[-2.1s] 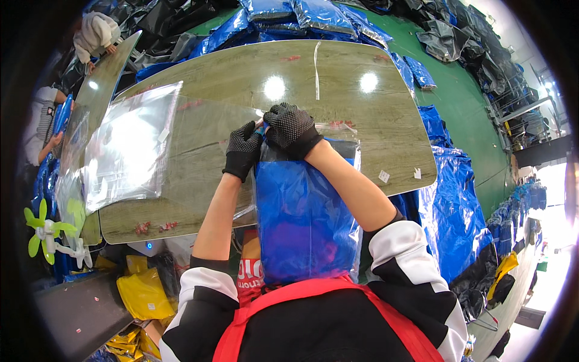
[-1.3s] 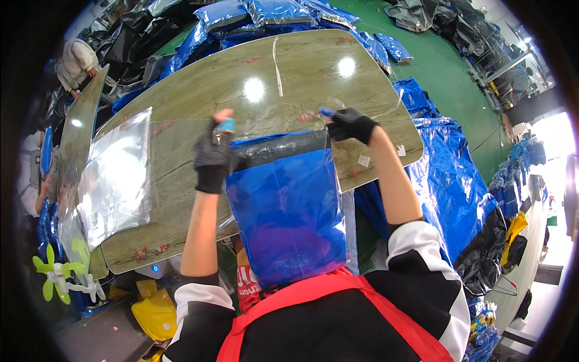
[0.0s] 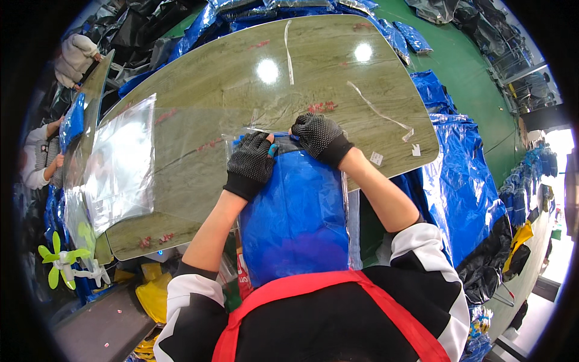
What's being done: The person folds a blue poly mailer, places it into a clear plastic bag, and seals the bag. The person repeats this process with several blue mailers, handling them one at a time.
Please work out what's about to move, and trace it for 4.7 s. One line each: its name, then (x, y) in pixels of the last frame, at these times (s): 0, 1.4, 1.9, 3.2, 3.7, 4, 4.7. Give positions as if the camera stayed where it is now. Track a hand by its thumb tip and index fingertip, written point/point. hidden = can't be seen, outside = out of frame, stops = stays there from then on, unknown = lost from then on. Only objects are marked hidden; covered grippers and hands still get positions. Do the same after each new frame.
folded blue mailer in clear bag: (293, 206) (294, 210) (272, 112) hidden hidden hidden hidden
large blue and black poly mailer: (466, 190) (466, 190) (461, 193) (276, 162) (299, 152) (310, 146) (295, 142)
left hand: (273, 148)/(271, 137) (253, 149)/(255, 134) (209, 58)/(216, 62) (89, 168)/(82, 158) (309, 152)/(312, 122) (330, 136)/(330, 112) (399, 162)/(403, 136)
right hand: (294, 136)/(297, 134) (278, 150)/(291, 135) (402, 157)/(413, 148) (368, 132)/(374, 115) (444, 75)/(446, 76) (436, 129)/(451, 108) (412, 123)/(412, 110)

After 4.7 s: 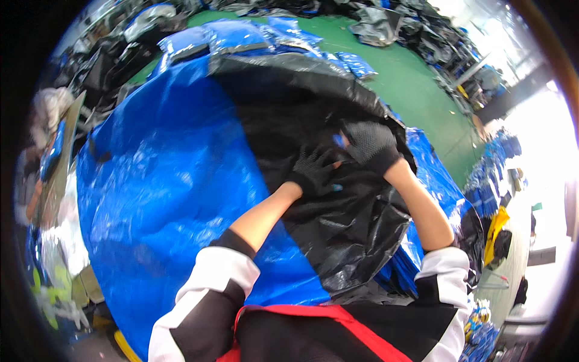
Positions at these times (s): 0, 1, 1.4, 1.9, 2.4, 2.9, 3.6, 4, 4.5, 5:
large blue and black poly mailer: (235, 181) (191, 232) (181, 250) (194, 264) (217, 276) (297, 247) (305, 198) (274, 223) (302, 245) (297, 199)
right hand: (343, 145)/(343, 133) (321, 230)/(305, 218) (301, 235)/(277, 220) (314, 278)/(302, 271) (400, 236)/(411, 220) (375, 140)/(381, 139) (382, 127)/(386, 123) (370, 142)/(387, 122) (363, 230)/(359, 195) (319, 149)/(319, 140)

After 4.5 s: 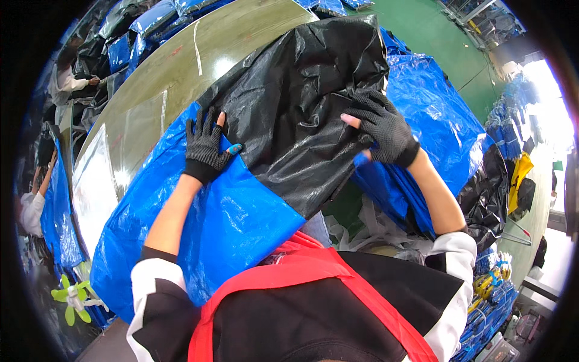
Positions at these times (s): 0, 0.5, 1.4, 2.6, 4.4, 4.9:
large blue and black poly mailer: (244, 172) (236, 149) (200, 220) (151, 197) (189, 181) (195, 168)
left hand: (237, 145)/(222, 110) (311, 120)/(319, 97) (171, 327)/(171, 316) (95, 292)/(94, 288) (123, 213)/(117, 214) (115, 192)/(106, 189)
right hand: (355, 155)/(344, 113) (290, 70)/(291, 62) (313, 62)/(305, 57) (311, 58)/(320, 54) (309, 62)/(323, 61) (307, 65)/(320, 62)

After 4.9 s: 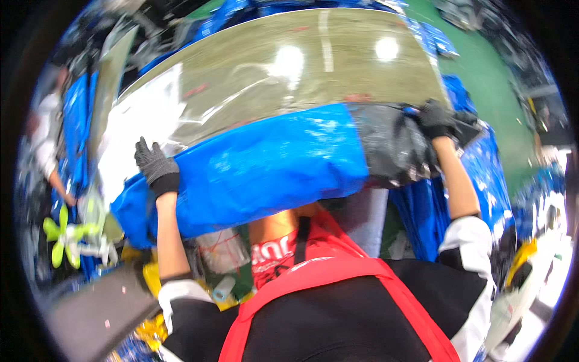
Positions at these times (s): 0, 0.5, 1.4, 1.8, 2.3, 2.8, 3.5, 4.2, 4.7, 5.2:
large blue and black poly mailer: (289, 163) (319, 152) (303, 168) (279, 177) (256, 188) (259, 188) (257, 175) (350, 158) stops
left hand: (174, 150)/(163, 141) (367, 168)/(366, 129) (396, 220)/(404, 199) (306, 168)/(299, 135) (176, 186)/(163, 175) (148, 218)/(158, 216) (217, 134)/(207, 120) (377, 109)/(366, 91) (364, 108)/(372, 87) (326, 122)/(319, 95)
right hand: (415, 109)/(424, 110) (432, 124)/(436, 102) (360, 188)/(353, 155) (345, 207)/(334, 165) (292, 181)/(286, 149) (265, 176)/(258, 149) (267, 185)/(265, 167) (316, 209)/(309, 197) (388, 127)/(401, 99) (384, 160)/(378, 131)

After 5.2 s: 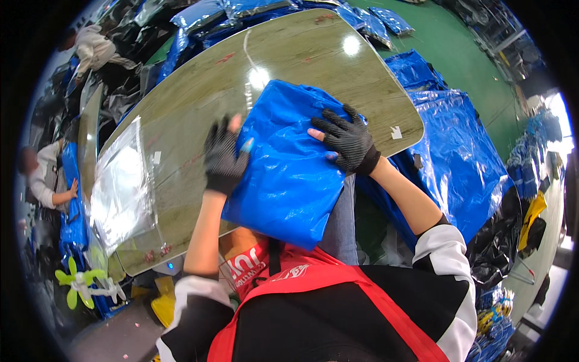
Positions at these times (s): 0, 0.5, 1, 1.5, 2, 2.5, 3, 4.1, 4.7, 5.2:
large blue and black poly mailer: (289, 165) (334, 117) (341, 154) (333, 168) (318, 205) (349, 183) (251, 227) (254, 218) (251, 214) (254, 226)
clear plastic bag: (185, 154) (185, 154) (185, 154) (197, 152) (199, 152) (212, 154) (199, 130) (208, 124) (223, 113) (233, 149)
left hand: (257, 141)/(245, 117) (227, 171)/(224, 135) (337, 209)/(336, 179) (247, 185)/(246, 165) (320, 151)/(322, 128) (254, 168)/(248, 164) (219, 152)/(216, 151) (222, 187)/(215, 170) (186, 173)/(187, 170) (212, 210)/(209, 194)
right hand: (325, 161)/(312, 134) (357, 162)/(361, 134) (373, 177)/(378, 158) (376, 165)/(369, 143) (358, 192)/(348, 179) (391, 167)/(382, 155) (290, 228)/(287, 205) (264, 150)/(266, 143) (280, 151)/(281, 154) (275, 196)/(274, 182)

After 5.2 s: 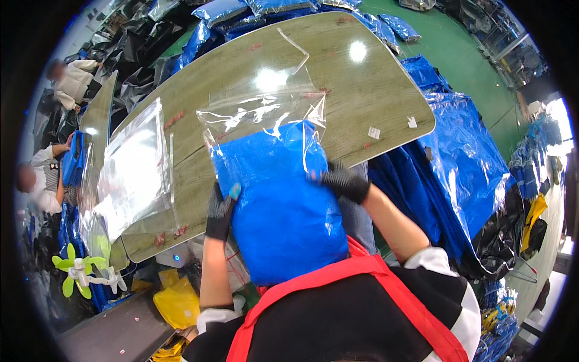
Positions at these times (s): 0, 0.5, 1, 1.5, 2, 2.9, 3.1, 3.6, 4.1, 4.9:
large blue and black poly mailer: (280, 204) (304, 200) (298, 199) (296, 205) (293, 204) (280, 208) (295, 205) (280, 198) (275, 188) (285, 201)
clear plastic bag: (264, 127) (288, 128) (272, 140) (276, 151) (273, 154) (271, 170) (287, 173) (276, 178) (280, 203) (288, 214)
left hand: (238, 186)/(232, 174) (239, 186)/(237, 173) (245, 210)/(244, 207) (244, 227)/(243, 220) (261, 227)/(254, 206) (242, 204)/(242, 189) (249, 206)/(250, 189) (243, 241)/(240, 219) (223, 189)/(208, 171) (237, 164)/(220, 145)
right hand: (309, 169)/(303, 161) (344, 168)/(340, 176) (350, 187)/(343, 192) (335, 207)/(332, 195) (329, 194)/(328, 174) (319, 191)/(314, 174) (324, 179)/(317, 167) (331, 223)/(322, 200) (319, 154)/(319, 131) (302, 128)/(304, 113)

